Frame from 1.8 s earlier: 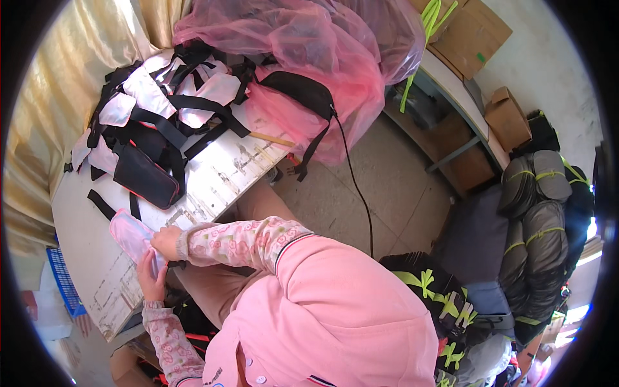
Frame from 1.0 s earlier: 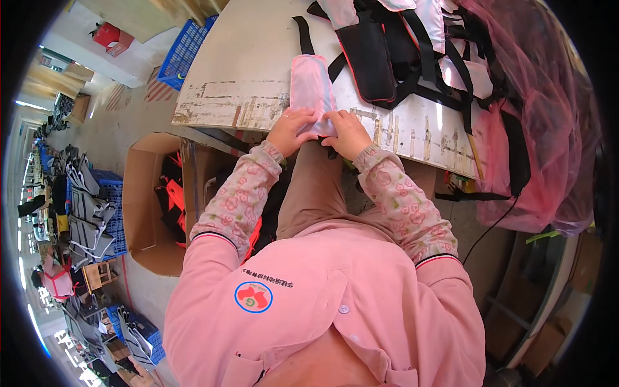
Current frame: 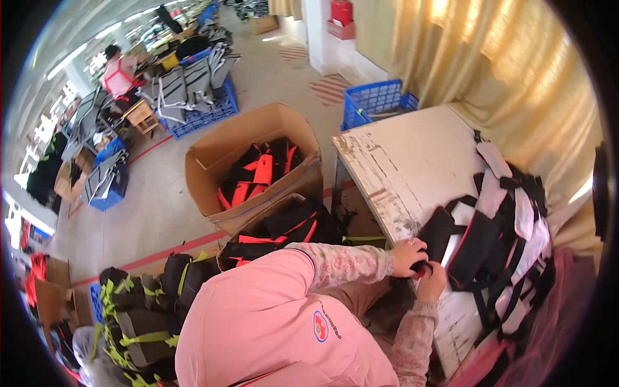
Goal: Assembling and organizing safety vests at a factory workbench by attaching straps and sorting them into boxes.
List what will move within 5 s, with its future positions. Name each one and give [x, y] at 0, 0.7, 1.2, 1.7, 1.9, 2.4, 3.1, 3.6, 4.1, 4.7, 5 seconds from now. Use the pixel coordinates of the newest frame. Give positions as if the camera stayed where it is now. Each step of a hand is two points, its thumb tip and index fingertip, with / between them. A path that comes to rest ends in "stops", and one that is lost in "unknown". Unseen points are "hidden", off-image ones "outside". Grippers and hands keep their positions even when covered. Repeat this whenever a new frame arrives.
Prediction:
black and orange padded strap with white lining: [433, 240] [436, 248] [428, 250] [430, 249] [427, 251] [439, 252] [445, 244] [446, 257] [439, 247] [435, 223] [421, 232]
left hand: [416, 276]/[424, 260] [413, 249]/[414, 244] [421, 241]/[429, 245] [428, 234]/[432, 241] [432, 230]/[435, 240] [424, 247]/[429, 254] [425, 222]/[435, 229] [432, 234]/[440, 242] [421, 226]/[434, 225] [417, 218]/[418, 218] [417, 222]/[413, 226]
right hand: [427, 270]/[430, 264] [436, 256]/[438, 255] [443, 256]/[444, 256] [454, 251]/[446, 246] [457, 253]/[442, 239] [465, 261]/[455, 254] [465, 267]/[466, 256] [468, 262]/[457, 252] [464, 246]/[450, 242] [415, 250]/[441, 244] [404, 249]/[427, 242]

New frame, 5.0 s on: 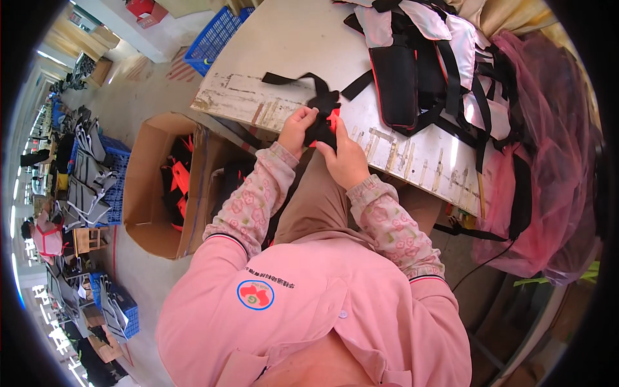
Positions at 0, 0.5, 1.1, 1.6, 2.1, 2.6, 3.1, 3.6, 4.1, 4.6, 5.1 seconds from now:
black and orange padded strap with white lining: [323, 116] [267, 125] [284, 206] [257, 241] [232, 194] [215, 233] [209, 249] [206, 240] stops
black and orange padded strap with white lining: [395, 85] [395, 85] [395, 85] [395, 85] [395, 85] [395, 85] [395, 85] [388, 78] [378, 83] [343, 91] [336, 97]
left hand: [315, 110]/[316, 115] [255, 90]/[250, 99] [295, 189]/[294, 192] [290, 223]/[278, 226] [236, 171]/[232, 180] [198, 220]/[199, 228] [234, 245]/[216, 236] [268, 243]/[252, 231] [262, 180]/[262, 164] [337, 120]/[331, 108] [341, 138]/[339, 121]
right hand: [322, 144]/[340, 119] [297, 185]/[307, 200] [314, 212]/[316, 206] [303, 229]/[311, 226] [267, 218]/[285, 218] [276, 245]/[289, 237] [274, 203]/[262, 193] [367, 117]/[370, 99] [399, 119]/[394, 92] [372, 88]/[369, 63] [354, 129]/[356, 123]

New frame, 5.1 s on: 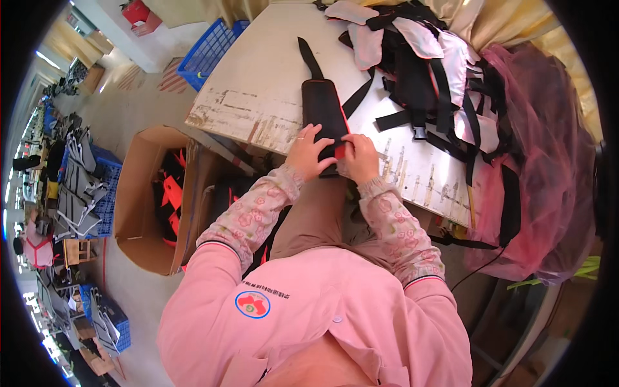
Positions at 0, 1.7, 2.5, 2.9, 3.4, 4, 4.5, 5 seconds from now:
black and orange padded strap with white lining: [325, 116] [339, 131] [307, 140] [317, 134] [304, 144] [207, 187] [212, 256] hidden
left hand: [332, 157]/[329, 140] [306, 141]/[321, 143] [274, 125]/[295, 120] [302, 140]/[296, 134] [298, 127]/[296, 135] [166, 164]/[164, 173] [240, 265]/[232, 261] [222, 197]/[218, 192]
right hand: [344, 148]/[346, 142] [362, 119]/[344, 115] [340, 138]/[316, 139] [312, 169]/[323, 153] [301, 171]/[316, 152] [287, 233]/[286, 224] [306, 188]/[301, 178] [431, 92]/[444, 86]

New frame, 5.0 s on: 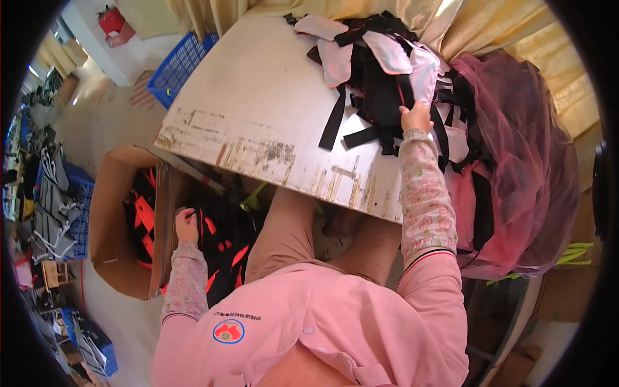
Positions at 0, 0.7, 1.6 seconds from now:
black and orange padded strap with white lining: [388, 53] [338, 194] [303, 144]
left hand: [194, 216]/[191, 211] [318, 179]/[329, 174] [299, 181]/[300, 171]
right hand: [404, 108]/[417, 102] [377, 214]/[356, 189] [309, 188]/[316, 169]

